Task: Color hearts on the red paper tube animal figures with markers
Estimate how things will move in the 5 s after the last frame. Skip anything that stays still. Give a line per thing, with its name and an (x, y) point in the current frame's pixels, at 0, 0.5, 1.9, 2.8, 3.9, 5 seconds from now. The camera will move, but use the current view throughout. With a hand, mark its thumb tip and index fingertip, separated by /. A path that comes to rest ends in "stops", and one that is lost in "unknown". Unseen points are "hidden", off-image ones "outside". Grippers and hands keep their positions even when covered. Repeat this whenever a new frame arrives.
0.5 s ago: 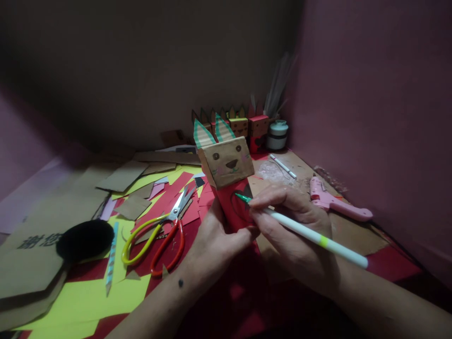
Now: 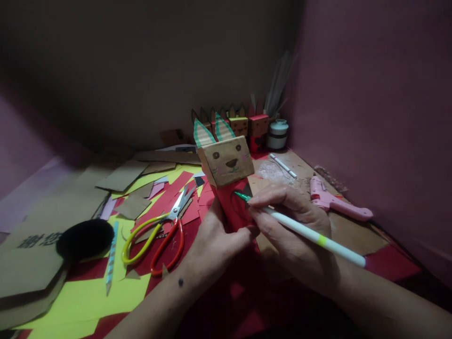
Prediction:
white marker with green tip: (302, 229) (302, 236) (307, 237) (306, 235) (310, 233) (312, 232)
right hand: (251, 211)/(251, 211) (256, 221)/(253, 224) (256, 224)/(254, 230) (258, 224)/(254, 228) (260, 220)/(259, 223) (262, 213)/(262, 217)

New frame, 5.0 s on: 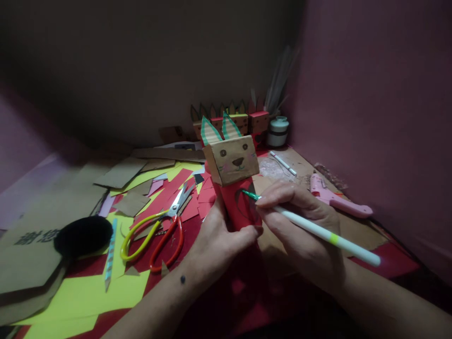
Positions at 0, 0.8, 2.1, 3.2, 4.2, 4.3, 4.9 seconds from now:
white marker with green tip: (313, 228) (314, 230) (318, 232) (319, 235) (321, 234) (321, 234) (319, 238)
right hand: (262, 210)/(262, 213) (264, 212)/(263, 216) (266, 210)/(265, 216) (265, 214)/(266, 219) (267, 210)/(270, 217) (267, 210)/(269, 216) (265, 216)/(266, 222)

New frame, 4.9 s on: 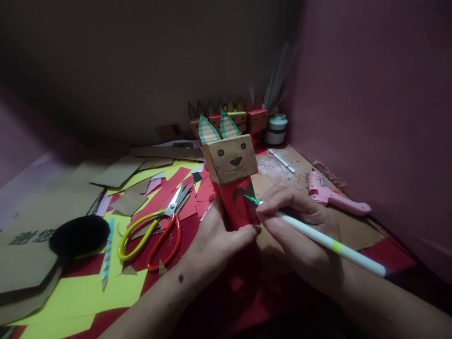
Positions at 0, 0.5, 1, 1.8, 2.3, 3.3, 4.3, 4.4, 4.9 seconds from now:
red paper animal figure with cardboard head and green striped ears: (232, 176) (232, 177) (233, 176) (234, 176) (234, 176) hidden (175, 149) stops
white marker with green tip: (316, 235) (318, 234) (315, 236) (319, 235) (313, 252) (275, 182) (240, 183) stops
right hand: (262, 214)/(263, 220) (263, 211)/(264, 219) (264, 216)/(262, 221) (259, 210)/(263, 208) (258, 221)/(255, 223) (218, 177)/(220, 182) (191, 174)/(195, 176) stops

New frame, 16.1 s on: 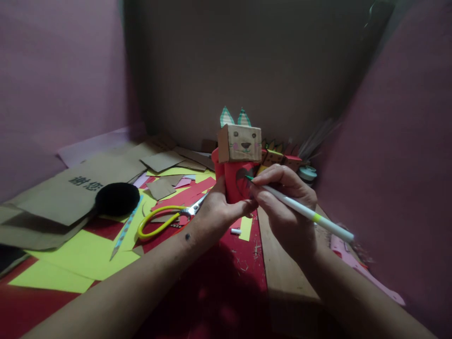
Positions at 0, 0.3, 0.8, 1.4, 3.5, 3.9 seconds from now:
white marker with green tip: (300, 208) (295, 210) (295, 208) (296, 208) (307, 201) (302, 203)
right hand: (257, 192)/(258, 192) (254, 191)/(255, 196) (250, 191)/(250, 197) (251, 191)/(250, 198) (258, 187)/(262, 180) (253, 183)/(259, 187)

